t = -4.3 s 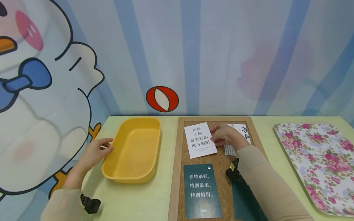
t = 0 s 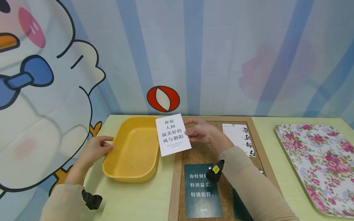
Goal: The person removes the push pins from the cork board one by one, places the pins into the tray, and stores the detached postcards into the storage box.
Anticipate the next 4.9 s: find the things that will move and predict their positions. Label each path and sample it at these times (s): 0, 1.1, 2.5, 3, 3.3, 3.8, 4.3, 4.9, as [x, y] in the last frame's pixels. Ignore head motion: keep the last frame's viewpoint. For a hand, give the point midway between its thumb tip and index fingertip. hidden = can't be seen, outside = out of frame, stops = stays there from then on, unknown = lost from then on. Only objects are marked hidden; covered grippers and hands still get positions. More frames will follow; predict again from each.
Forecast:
white postcard with four lines of black Chinese text: [173, 134] [162, 136] [149, 137] [146, 137] [143, 137] [139, 140] [133, 144] [131, 147]
right hand: [183, 126] [173, 128] [160, 128] [156, 128] [153, 128] [148, 130] [141, 134] [140, 138]

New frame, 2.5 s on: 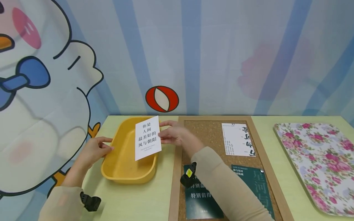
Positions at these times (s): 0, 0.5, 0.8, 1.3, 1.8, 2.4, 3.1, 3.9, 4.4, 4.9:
white postcard with four lines of black Chinese text: [148, 138] [145, 138] [142, 138] [138, 141] [131, 145] [129, 149] [134, 154] stops
left hand: [119, 142] [118, 142] [119, 142] [119, 142] [118, 142] [118, 142] [119, 142] [116, 138] [130, 137] [145, 145]
right hand: [159, 129] [155, 128] [152, 129] [147, 131] [140, 135] [139, 139] [142, 137] [156, 127] [174, 132] [187, 137]

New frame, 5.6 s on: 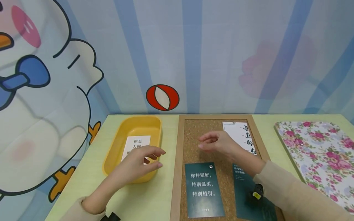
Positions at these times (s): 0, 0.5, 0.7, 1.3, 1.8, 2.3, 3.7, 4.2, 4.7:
left hand: [164, 156] [182, 170] [188, 178] [196, 186] [198, 190] [197, 192] unknown
right hand: [197, 141] [201, 144] [203, 145] [206, 152] [207, 160] [208, 163] stops

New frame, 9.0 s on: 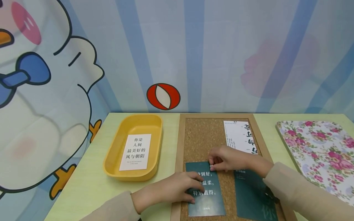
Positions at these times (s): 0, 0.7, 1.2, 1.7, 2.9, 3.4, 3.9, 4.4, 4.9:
silver push pin: [211, 165] [212, 162] [214, 159] [218, 156] [232, 148] [241, 146] [251, 141] [260, 140] [266, 139]
right hand: [208, 163] [209, 160] [211, 157] [215, 154] [227, 148] [235, 146] [244, 143] [252, 142] [257, 141]

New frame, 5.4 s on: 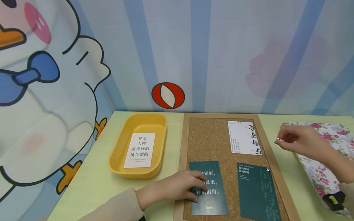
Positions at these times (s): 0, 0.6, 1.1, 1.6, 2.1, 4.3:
silver push pin: [278, 139] [286, 138] [292, 138] [296, 138] [306, 138] hidden
right hand: [269, 141] [276, 140] [281, 138] [284, 137] [293, 137] unknown

